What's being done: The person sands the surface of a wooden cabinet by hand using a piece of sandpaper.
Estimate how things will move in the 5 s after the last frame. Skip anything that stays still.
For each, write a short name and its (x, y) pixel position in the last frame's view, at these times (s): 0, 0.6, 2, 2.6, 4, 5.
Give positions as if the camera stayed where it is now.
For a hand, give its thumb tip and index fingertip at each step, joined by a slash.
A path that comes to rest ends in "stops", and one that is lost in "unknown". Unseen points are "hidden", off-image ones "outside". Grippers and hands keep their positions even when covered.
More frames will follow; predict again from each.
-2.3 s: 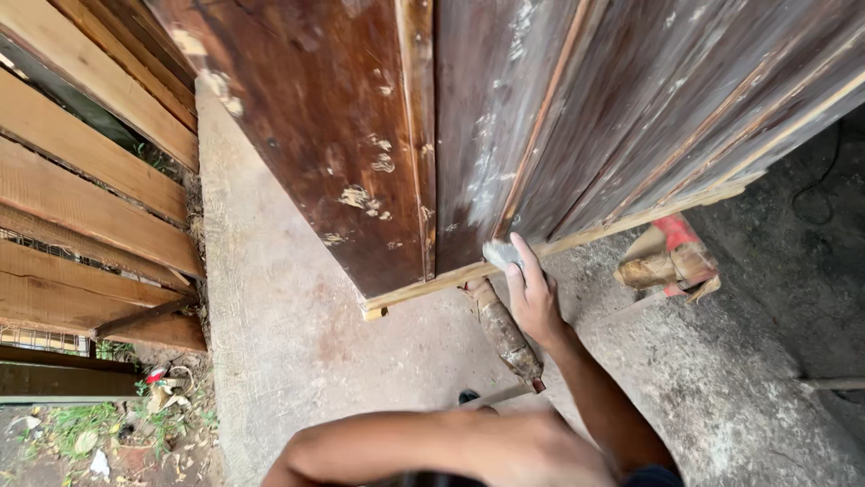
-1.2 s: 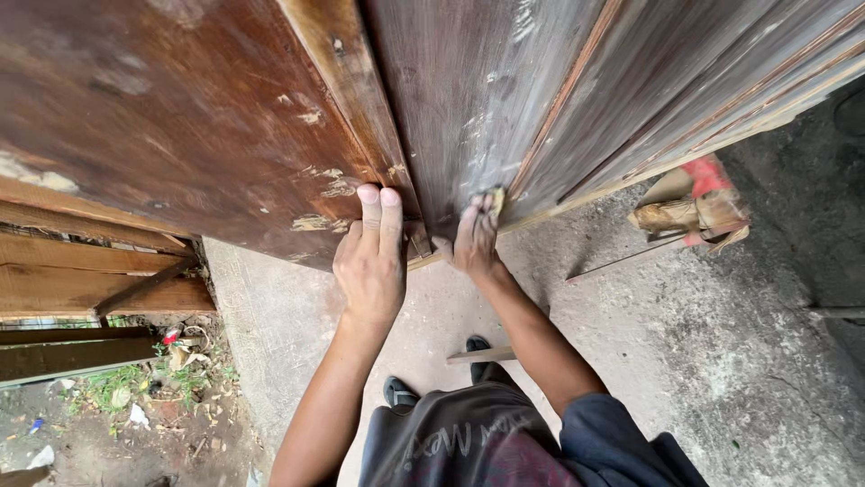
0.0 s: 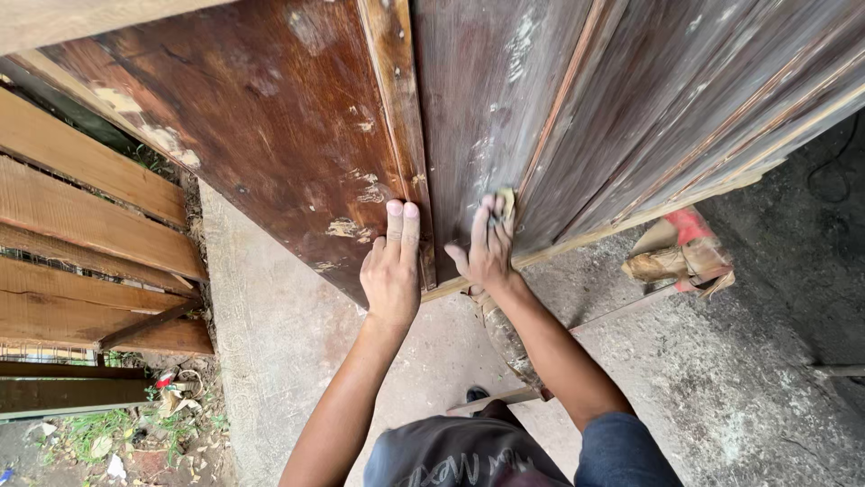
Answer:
folded gray and yellow sandpaper: (501, 210) (469, 130) (532, 334) (513, 358) (480, 382) (426, 238)
crumpled cream and maroon sandpaper scrap: hidden hidden (490, 357) (467, 373) (442, 378) (304, 285)
left hand: (402, 245)/(406, 200) (405, 252)/(412, 211) (519, 357)/(513, 343) (497, 365)/(491, 348) (467, 375)/(464, 369) (333, 268)/(297, 240)
right hand: (445, 242)/(482, 195) (415, 214)/(446, 138) (541, 347)/(545, 304) (510, 366)/(508, 314) (482, 369)/(479, 362) (390, 247)/(410, 223)

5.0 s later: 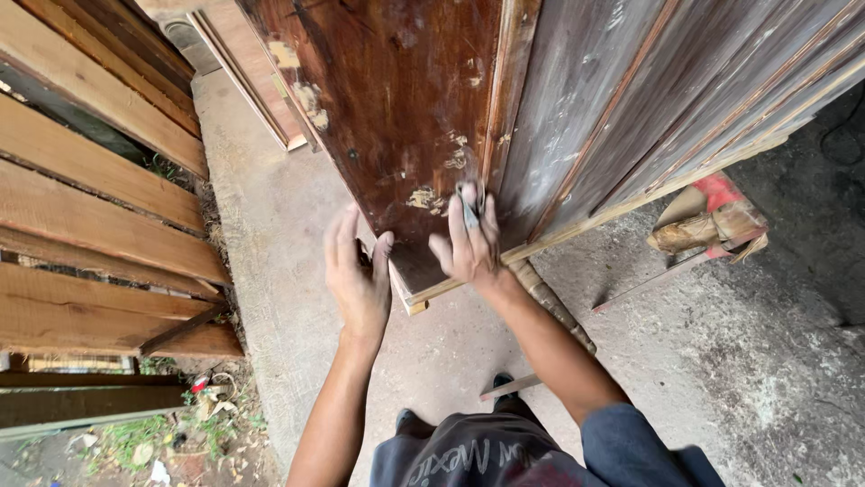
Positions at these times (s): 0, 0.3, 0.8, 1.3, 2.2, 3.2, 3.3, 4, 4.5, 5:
folded gray and yellow sandpaper: (470, 206) (473, 193) (473, 144) (476, 36) (436, 156) (512, 205) (556, 222) (661, 190) (612, 127) (453, 88)
crumpled cream and maroon sandpaper scrap: (364, 256) (365, 256) (373, 264) (371, 258) (354, 236) (418, 267) (431, 262) (470, 229) (422, 217) (340, 195)
left hand: (388, 238)/(355, 210) (386, 240)/(360, 218) (392, 239)/(357, 205) (384, 238)/(345, 200) (375, 220)/(341, 181) (421, 245)/(411, 202) (433, 238)/(424, 197) (470, 212)/(461, 178) (449, 251)/(424, 203) (332, 162)/(339, 122)
right hand: (433, 219)/(454, 191) (425, 236)/(466, 182) (410, 201)/(463, 117) (401, 127)/(463, 24) (378, 202)/(422, 125) (482, 243)/(511, 207) (543, 246)/(565, 220) (649, 204)/(666, 180) (589, 143)/(603, 125) (415, 168)/(433, 94)

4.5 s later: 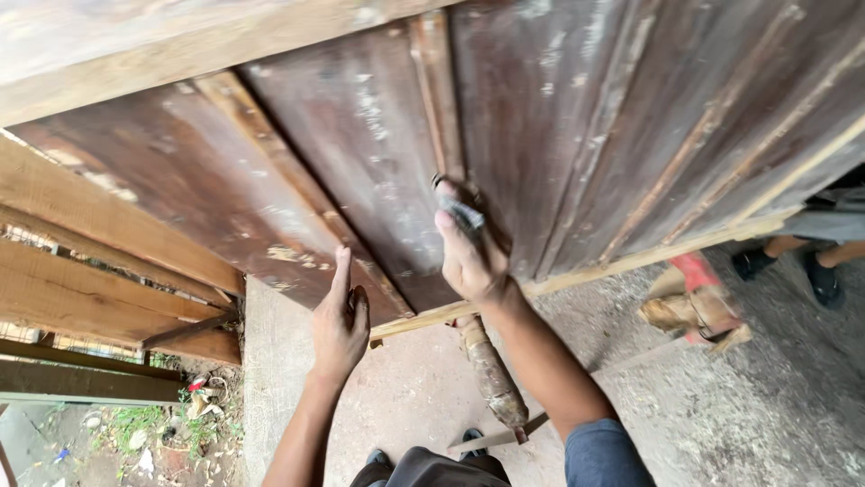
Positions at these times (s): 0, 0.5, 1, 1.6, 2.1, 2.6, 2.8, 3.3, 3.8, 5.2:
folded gray and yellow sandpaper: (459, 207) (344, 149) (364, 215) (356, 97) (336, 130) (336, 103) (332, 203) (330, 202) (365, 247) (226, 200)
crumpled cream and maroon sandpaper scrap: (293, 269) (172, 253) (124, 121) (158, 124) (148, 71) (134, 121) (131, 119) (127, 127) outside hidden
left hand: (358, 296)/(334, 249) (178, 221)/(163, 192) (108, 75)/(103, 33) (149, 78)/(145, 42) (139, 90)/(157, 90) (118, 77)/(110, 59) (105, 75)/(110, 58) (89, 92)/(94, 65) outside outside/(4, 69)
right hand: (446, 218)/(439, 207) (308, 219)/(325, 154) (310, 244)/(344, 196) (286, 163)/(339, 95) (255, 168)/(296, 104) (267, 170)/(309, 104) (279, 230)/(305, 184) (277, 235)/(313, 181) (355, 263)/(346, 244) (176, 240)/(205, 179)

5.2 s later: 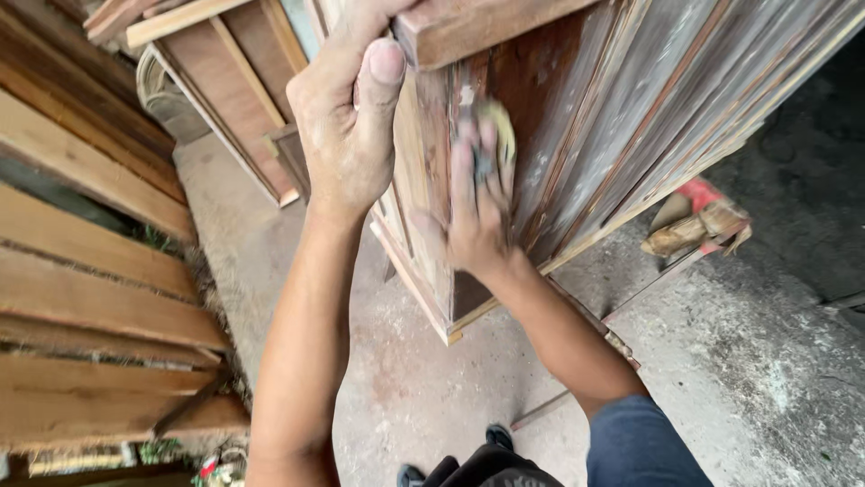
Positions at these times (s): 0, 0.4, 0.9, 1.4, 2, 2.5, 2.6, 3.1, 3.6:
folded gray and yellow sandpaper: (489, 146) (495, 147) (504, 99) (477, 180) (486, 186) (508, 163) (563, 54) (440, 94) (509, 202)
crumpled cream and maroon sandpaper scrap: hidden (357, 91) (343, 89) (348, 69) (328, 83) (331, 44) (332, 49) (337, 68) (341, 83)
left hand: (389, 46)/outside (394, 48)/(402, 5) (382, 49)/(392, 1) (386, 67)/outside (405, 49)/outside (350, 69)/outside (354, 52)/outside outside (403, 72)/(287, 7)
right hand: (414, 209)/(466, 129) (433, 200)/(474, 131) (430, 178)/(474, 120) (404, 227)/(454, 162) (424, 216)/(481, 158) (438, 191)/(508, 137) (468, 95)/(550, 44) (364, 143)/(429, 61) (445, 246)/(496, 185)

